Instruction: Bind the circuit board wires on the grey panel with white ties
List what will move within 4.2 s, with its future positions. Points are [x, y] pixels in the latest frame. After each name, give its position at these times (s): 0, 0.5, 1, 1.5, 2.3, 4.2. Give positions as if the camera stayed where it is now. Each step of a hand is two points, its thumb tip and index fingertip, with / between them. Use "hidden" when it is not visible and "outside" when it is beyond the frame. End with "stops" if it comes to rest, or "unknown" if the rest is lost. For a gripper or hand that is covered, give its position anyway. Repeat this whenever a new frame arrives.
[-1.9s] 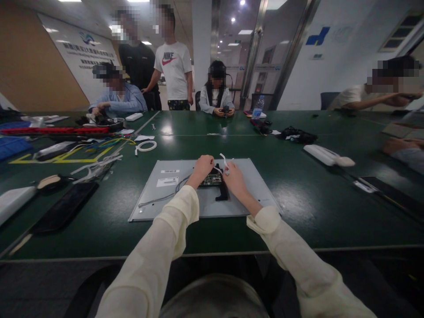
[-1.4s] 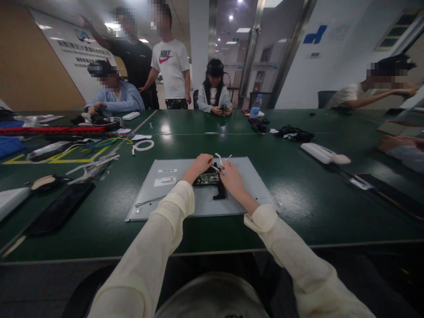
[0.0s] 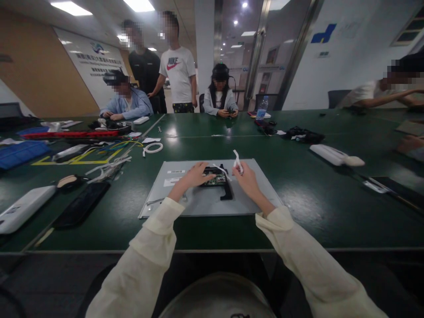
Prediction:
white tie: [238, 161] [236, 159] [227, 164] [234, 168] stops
white tie: [231, 162] [225, 164] [221, 173] [224, 183] [229, 189] [226, 190]
left hand: [213, 175]/[209, 164] [214, 178]/[208, 162] [215, 168]/[218, 176] [221, 180]/[219, 189] [222, 187]/[221, 190] [221, 191]/[217, 190]
right hand: [234, 169]/[236, 170] [230, 169]/[233, 168] [226, 176]/[230, 175] [230, 179]/[233, 177] [233, 183]/[233, 178] [235, 185]/[238, 177]

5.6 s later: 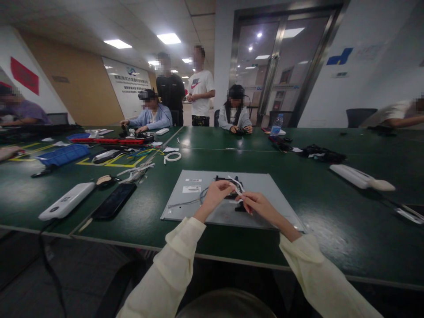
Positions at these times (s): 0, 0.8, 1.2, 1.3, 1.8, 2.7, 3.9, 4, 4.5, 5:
white tie: [235, 187] [224, 181] [201, 180] [201, 182] [206, 188] [207, 191] [207, 191] [206, 192] [205, 191] [221, 174]
left hand: [235, 187]/[235, 188] [216, 174]/[217, 175] [200, 175]/[198, 177] [202, 178]/[199, 178] [208, 186]/[205, 183] [207, 187]/[207, 186] [206, 186]/[204, 184] [205, 185]/[204, 184] [205, 183]/[203, 183] [199, 179]/[200, 181]
right hand: [242, 198]/[237, 202] [232, 189]/[232, 192] [222, 183]/[220, 188] [222, 187]/[219, 189] [216, 199]/[210, 196] [212, 207]/[205, 201] [212, 208]/[206, 205] [212, 208]/[206, 205] [211, 210]/[208, 209] [208, 227]/[196, 207]

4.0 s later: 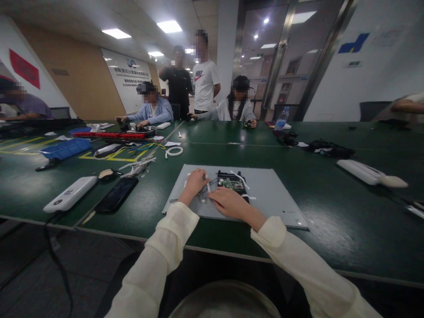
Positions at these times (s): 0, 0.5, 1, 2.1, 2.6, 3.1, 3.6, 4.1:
grey metal panel: [232, 194] [232, 194] [232, 195] [253, 189] [262, 190] [301, 193] [329, 202] [339, 204]
white tie: [208, 187] [206, 187] [224, 169] [224, 169] [224, 169] [224, 169] hidden hidden
left hand: [207, 180]/[205, 178] [206, 178]/[204, 177] [201, 174]/[202, 176] [199, 174]/[200, 175] [200, 174]/[201, 177] stops
right hand: [214, 203]/[208, 200] [213, 205]/[209, 204] [210, 222]/[198, 202] [219, 193]/[215, 183] [227, 186]/[224, 176] [255, 176]/[256, 169] [279, 175]/[282, 171] [291, 177]/[295, 174]

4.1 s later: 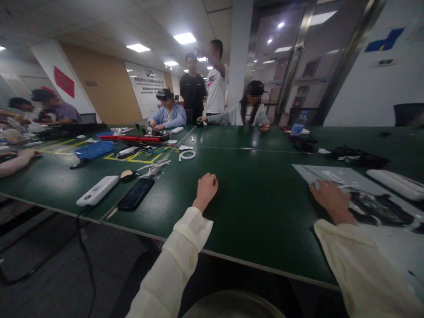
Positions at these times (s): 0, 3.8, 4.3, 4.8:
grey metal panel: [374, 219] [320, 196] stops
circuit board in black bracket with wires: [376, 209] hidden hidden [246, 180]

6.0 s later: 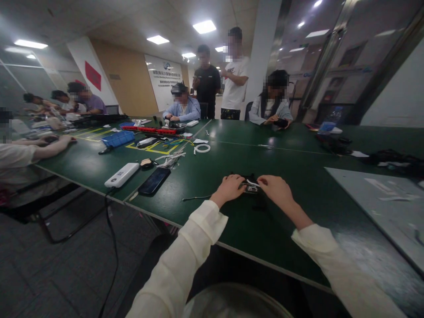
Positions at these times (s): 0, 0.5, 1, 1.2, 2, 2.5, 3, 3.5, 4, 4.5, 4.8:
grey metal panel: [384, 205] [384, 205] [384, 205] [384, 205] [384, 205] [364, 213] [366, 235] hidden hidden hidden hidden
left hand: [246, 187]/[246, 182] [246, 187]/[246, 181] [246, 187]/[247, 182] [246, 187]/[247, 182] [249, 187]/[251, 181] [253, 197]/[248, 184] [252, 197]/[248, 184] [253, 197]/[249, 185] [253, 197]/[250, 186] [252, 193]/[250, 183] [260, 191]/[257, 180]
right hand: [260, 182]/[258, 182] [323, 192]/[333, 190] [326, 193]/[334, 194] [336, 193]/[348, 192] [325, 189]/[333, 189] [315, 187]/[316, 183] [306, 191]/[303, 186] [293, 196]/[288, 191] [287, 199]/[280, 196] [287, 200]/[282, 194] [290, 201]/[288, 190]

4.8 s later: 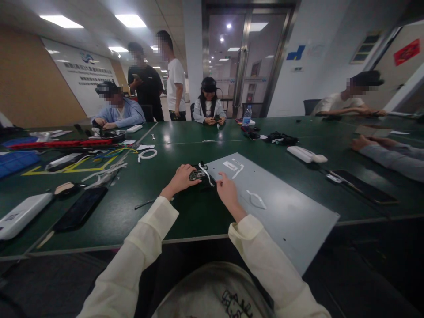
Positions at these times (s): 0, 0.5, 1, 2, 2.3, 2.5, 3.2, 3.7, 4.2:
grey metal panel: [263, 197] [269, 194] [266, 195] [253, 194] [241, 197] [238, 197] [220, 183] [216, 178] [216, 179]
circuit board in black bracket with wires: [197, 176] [215, 168] [217, 168] [212, 172] [197, 177] [192, 182] [180, 185] [181, 182] [179, 178]
white tie: [256, 200] [256, 200] [256, 200] [256, 200] [256, 200] [256, 200] [256, 200] [256, 200] [213, 168]
left hand: [200, 181]/[197, 173] [215, 174]/[215, 166] [220, 155]/[218, 157] [214, 160]/[208, 157] [199, 165]/[193, 162] [192, 168]/[186, 165] [175, 174]/[169, 173] [182, 186]/[175, 175] [179, 189]/[179, 175]
right hand: [221, 181]/[219, 174] [265, 206]/[259, 194] [298, 218]/[301, 207] [269, 213]/[273, 198] unknown

